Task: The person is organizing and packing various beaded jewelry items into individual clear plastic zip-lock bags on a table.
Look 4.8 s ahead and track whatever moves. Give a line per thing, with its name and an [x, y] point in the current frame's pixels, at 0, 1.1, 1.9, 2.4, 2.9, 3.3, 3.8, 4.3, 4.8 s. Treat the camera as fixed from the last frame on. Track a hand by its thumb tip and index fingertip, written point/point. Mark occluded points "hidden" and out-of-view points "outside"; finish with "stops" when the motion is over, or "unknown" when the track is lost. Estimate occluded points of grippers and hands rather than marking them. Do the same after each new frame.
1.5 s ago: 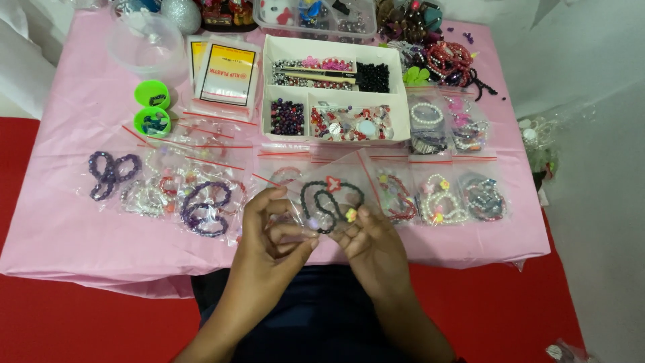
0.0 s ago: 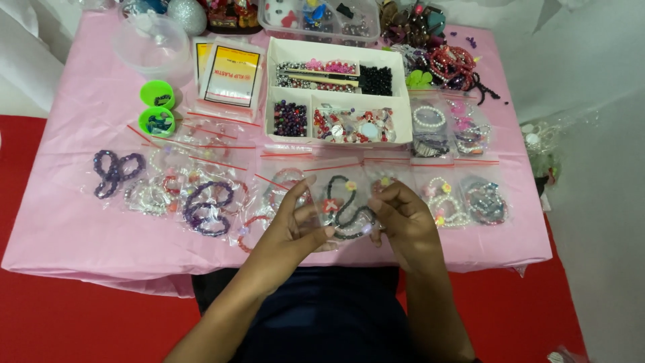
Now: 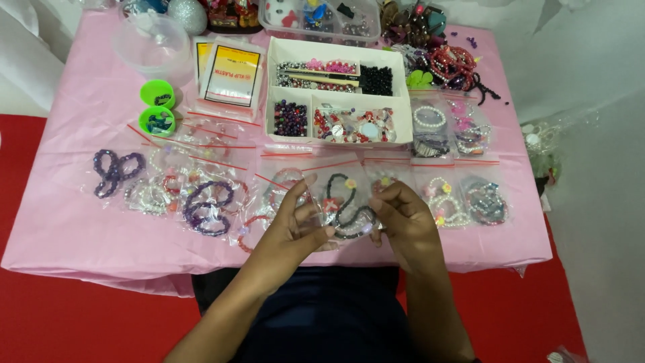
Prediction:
bag with red bracelet and lilac charm: [254, 228] [254, 228] [259, 230] [262, 232] [274, 244] [303, 223] [302, 225] [293, 230] [300, 236]
left hand: [328, 231]/[311, 182] [326, 197]/[331, 165] [288, 207]/[281, 173] [261, 210]/[237, 191] [268, 209]/[242, 223] [278, 220]/[267, 197] [293, 255]/[275, 190] [286, 266]/[269, 199] [283, 258]/[260, 195]
right hand: [377, 200]/[378, 201] [361, 210]/[356, 206] [351, 218]/[348, 212] [339, 228]/[328, 231] [306, 251]/[305, 217] [325, 234]/[319, 239] [330, 232]/[326, 246] [317, 244]/[317, 258] [311, 247]/[311, 248]

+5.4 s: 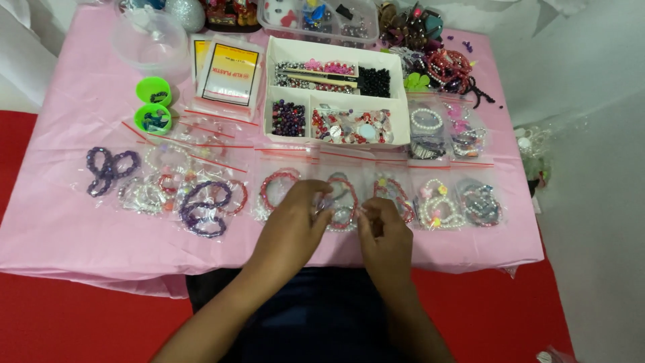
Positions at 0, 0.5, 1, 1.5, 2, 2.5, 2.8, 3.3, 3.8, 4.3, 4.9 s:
bag with purple bead strand: [206, 207] [206, 207] [204, 206] [201, 202] [307, 242] [316, 228] [296, 209] [283, 222] [335, 241] [336, 237] [344, 247]
left hand: [331, 212]/[328, 187] [330, 204]/[327, 185] [201, 211]/[162, 180] [196, 213]/[190, 213] [289, 255]/[279, 235] [308, 245]/[303, 226] [278, 223]/[273, 196] [283, 238]/[276, 203] [304, 256]/[299, 255] [301, 258]/[303, 243] [321, 267]/[312, 277]
right hand: [358, 213]/[363, 206] [344, 212]/[347, 202] [344, 227]/[337, 223] [324, 238]/[316, 241] [329, 229]/[323, 230] [342, 219]/[330, 199] [324, 237]/[317, 236] [308, 263]/[309, 232] [364, 203]/[359, 200] [367, 204]/[362, 195] [369, 212]/[362, 209]

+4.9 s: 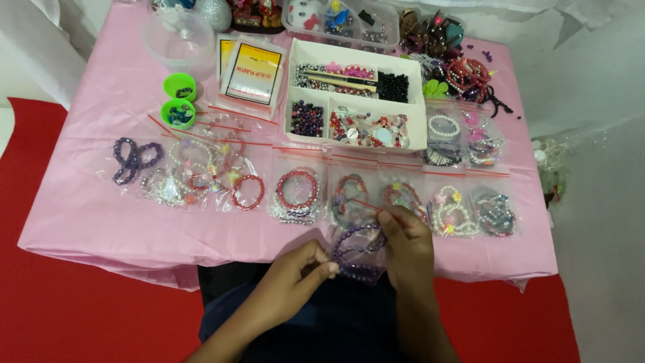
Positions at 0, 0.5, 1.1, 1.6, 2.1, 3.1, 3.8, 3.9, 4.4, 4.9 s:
bag with purple bead strand: [358, 247] [340, 220] [302, 240] [356, 194] stops
bag with red bead bracelet: [247, 191] [247, 191] [247, 191] [247, 191] [247, 191] [214, 171] [324, 245] [330, 250] [327, 267] [291, 249]
left hand: [335, 266]/[326, 274] [316, 246]/[310, 249] [294, 239]/[288, 230] [353, 188]/[348, 155] [347, 184]/[341, 166] [211, 175]/[206, 173] [313, 240]/[310, 239] [315, 245]/[312, 241] [325, 258]/[316, 262] [257, 233]/[259, 234]
right hand: [385, 214]/[377, 211] [356, 230]/[350, 235] [327, 244]/[336, 225] [382, 198]/[390, 187] [377, 197]/[390, 183] [361, 231]/[351, 225] [347, 241]/[347, 228] [346, 245]/[345, 224] [328, 262]/[334, 264] [339, 269]/[370, 276]

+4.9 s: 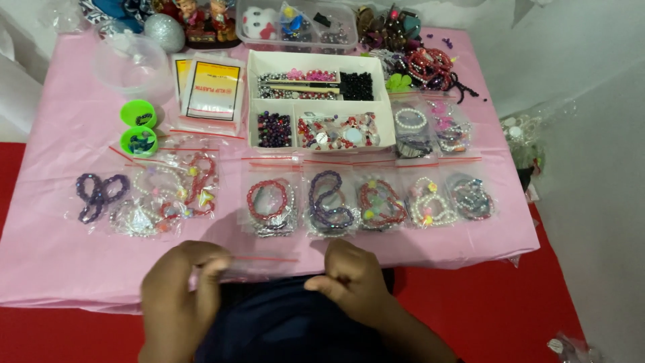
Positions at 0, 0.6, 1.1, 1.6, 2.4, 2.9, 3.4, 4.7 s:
bag with red bead bracelet: [257, 269] [316, 268] [384, 194] [383, 202] stops
bag with white pearl strand and flower charms: [161, 188] [161, 188] [161, 188] [161, 188] [161, 182] [140, 186] [253, 229] [279, 226]
bag with red bead strand and yellow charms: [201, 184] [201, 184] [201, 184] [201, 184] [201, 184] [180, 178] [282, 220] [214, 213]
left hand: [220, 257]/[223, 257] [276, 243]/[276, 240] [246, 233]/[237, 217] [248, 232]/[242, 220] [159, 191]/[137, 172] [138, 194]/[96, 173] [235, 231]/[257, 209] [280, 251]/[269, 207]
right hand: [308, 282]/[342, 284] [329, 265]/[325, 269] [399, 185]/[399, 186] [392, 184]/[405, 169] [301, 261]/[294, 258] [296, 255]/[288, 252] [279, 229]/[270, 226] [307, 239]/[305, 234]

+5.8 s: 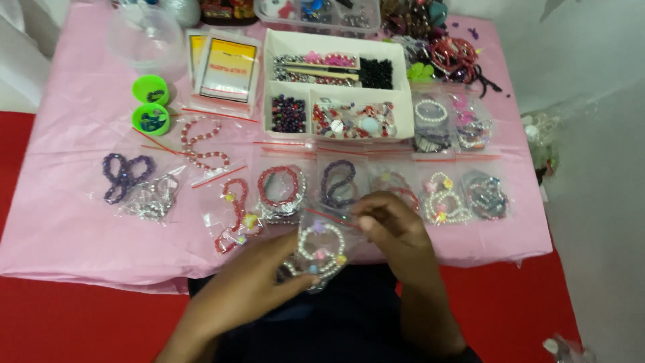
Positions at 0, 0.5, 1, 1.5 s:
bag with white pearl strand and flower charms: [321, 250] [298, 238] [312, 234] [313, 229]
left hand: [316, 279]/[323, 236] [274, 239]/[271, 212] [290, 242]/[285, 219] [307, 246]/[309, 230]
right hand: [363, 220]/[357, 211] [354, 244]/[360, 246] [343, 237]/[337, 239] [338, 237]/[334, 234]

